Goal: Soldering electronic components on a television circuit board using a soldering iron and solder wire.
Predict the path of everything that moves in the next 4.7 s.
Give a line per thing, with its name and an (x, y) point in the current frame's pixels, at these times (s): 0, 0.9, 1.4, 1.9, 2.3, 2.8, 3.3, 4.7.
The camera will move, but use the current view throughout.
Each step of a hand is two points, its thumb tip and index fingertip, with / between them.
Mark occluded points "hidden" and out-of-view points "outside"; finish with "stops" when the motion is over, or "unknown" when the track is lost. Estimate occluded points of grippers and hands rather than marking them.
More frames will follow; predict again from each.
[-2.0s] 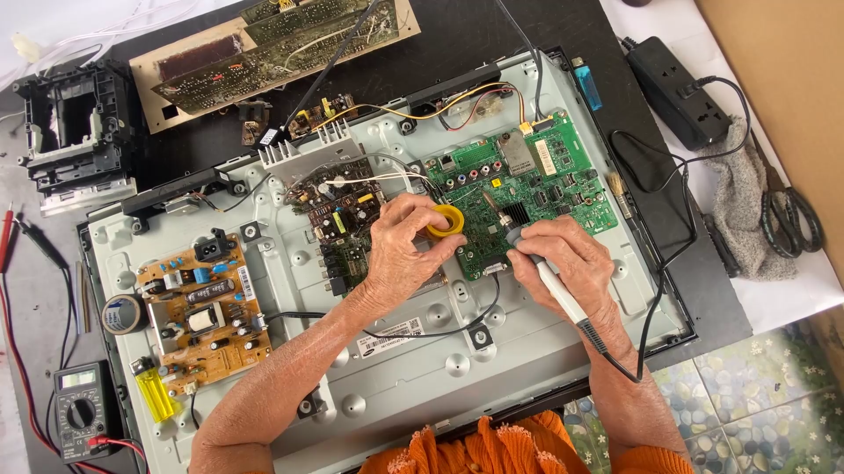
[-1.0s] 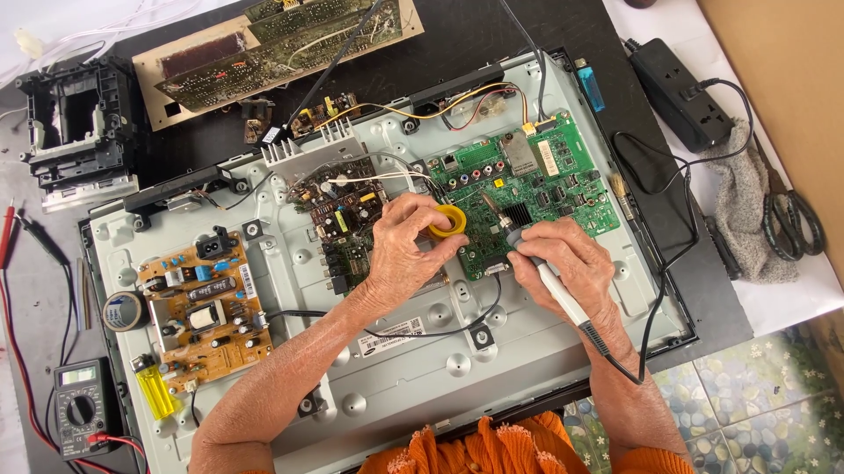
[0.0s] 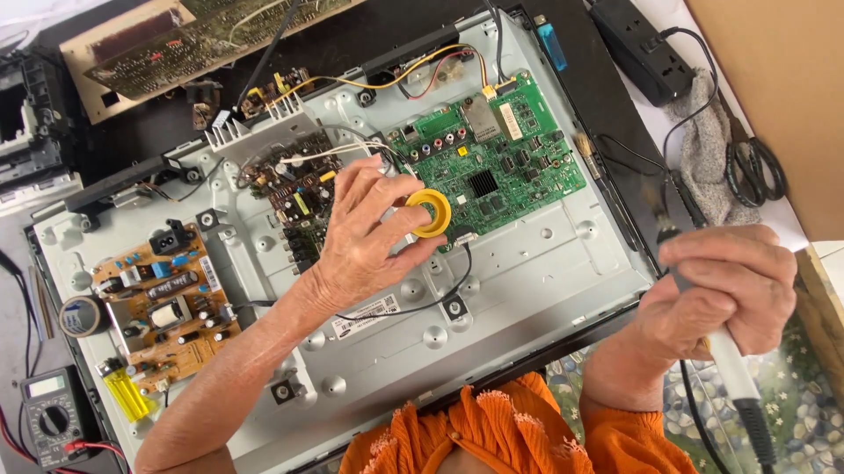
yellow solder wire spool: (427, 213) (448, 296) (454, 307) (474, 377) (466, 435) (433, 465) (369, 357) (431, 317)
white and grey soldering iron: (715, 337) (551, 294) (554, 294) (590, 372) (592, 396) (536, 376) (760, 324) (750, 323)
left hand: (447, 224)/(423, 220) (461, 312)/(430, 303) (468, 317)/(442, 311) (489, 397)/(458, 385) (492, 445)/(451, 446) outside (396, 376)/(368, 368) (459, 339)/(431, 326)
right hand: (709, 298)/(679, 264) (498, 244)/(504, 239) (509, 256)/(516, 246) (557, 338)/(556, 320) (559, 378)/(553, 354) (486, 358)/(485, 350) (776, 328)/(744, 351) (739, 339)/(693, 308)

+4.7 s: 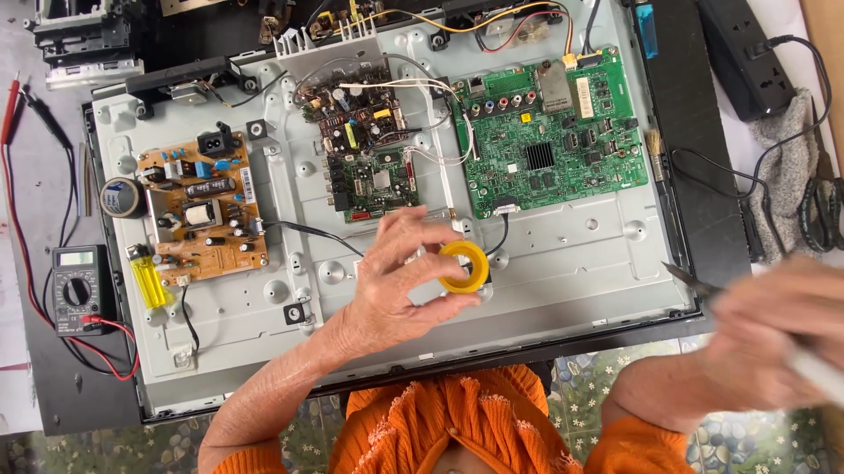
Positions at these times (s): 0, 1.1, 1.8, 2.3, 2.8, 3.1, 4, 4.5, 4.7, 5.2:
yellow solder wire spool: (462, 266) (463, 318) (424, 225) (454, 153) (465, 149) (463, 152) stops
white and grey soldering iron: (798, 355) (588, 302) (706, 320) (671, 175) (639, 139) (605, 164) (589, 186) (584, 185) (585, 186) (580, 211)
left hand: (485, 295)/(461, 274) (478, 354)/(457, 321) (442, 244)/(421, 230) (464, 185)/(448, 158) (480, 168)/(457, 159) (479, 170)/(456, 160) (475, 174)/(458, 164) stops
right hand: (780, 369)/(734, 329) (528, 271)/(529, 259) (699, 286)/(650, 262) (619, 149)/(614, 130) (578, 114)/(592, 107) (548, 138)/(569, 129) (531, 154)/(549, 145) (529, 159)/(547, 143) (529, 156)/(548, 143) (529, 168)/(546, 166)

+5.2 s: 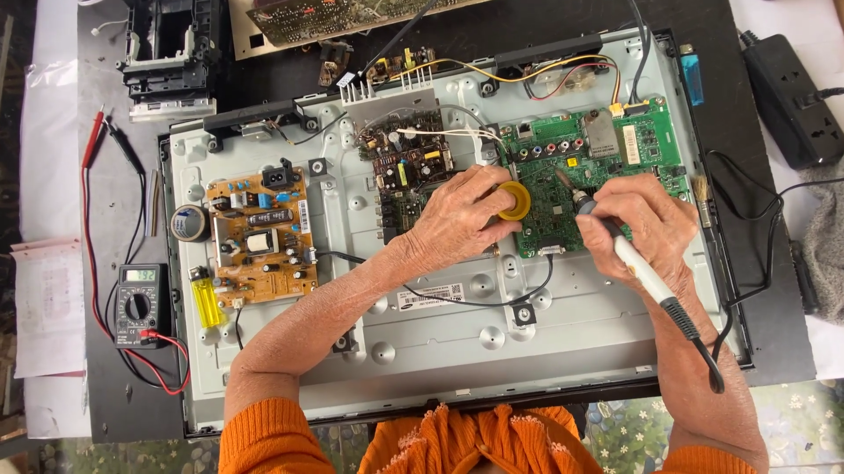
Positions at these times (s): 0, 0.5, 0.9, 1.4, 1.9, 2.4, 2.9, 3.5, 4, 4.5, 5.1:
white and grey soldering iron: (633, 259) (634, 260) (628, 257) (625, 255) (622, 257) (623, 257) (619, 258) (623, 265) (618, 260) stops

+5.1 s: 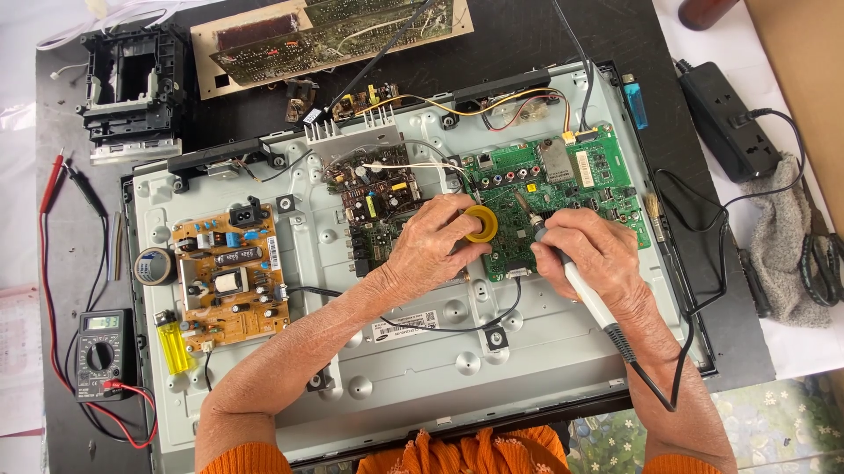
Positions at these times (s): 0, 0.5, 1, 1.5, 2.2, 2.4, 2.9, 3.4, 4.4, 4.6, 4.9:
white and grey soldering iron: (576, 279) (570, 286) (568, 286) (570, 286) (576, 287) (574, 287) (565, 287) stops
left hand: (490, 239)/(473, 231) (490, 240)/(473, 231) (488, 240)/(474, 231) (484, 239)/(471, 232) (485, 238)/(473, 230) (487, 239)/(473, 231) (487, 239)/(474, 231) (485, 239)/(472, 231) (477, 240)/(460, 238) stops
right hand: (539, 238)/(545, 241) (529, 244)/(544, 254) (531, 245)/(544, 258) (532, 245)/(545, 256) (541, 243)/(548, 251) (538, 243)/(547, 251) (529, 249)/(541, 259) stops

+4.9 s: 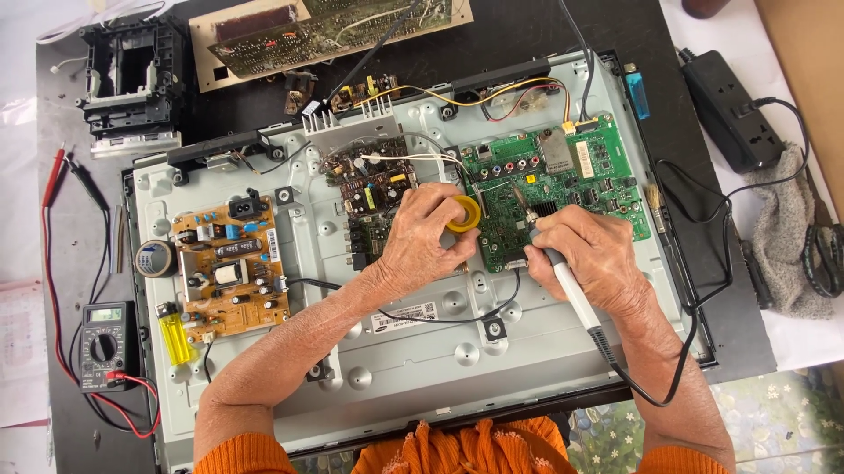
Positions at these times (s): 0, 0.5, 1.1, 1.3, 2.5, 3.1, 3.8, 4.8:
right hand: (529, 244)/(540, 249) (532, 242)/(542, 247) (533, 244)/(542, 248) (533, 242)/(542, 246) (546, 235)/(550, 239) (541, 236)/(546, 241) (533, 240)/(540, 248) (530, 246)/(539, 253)

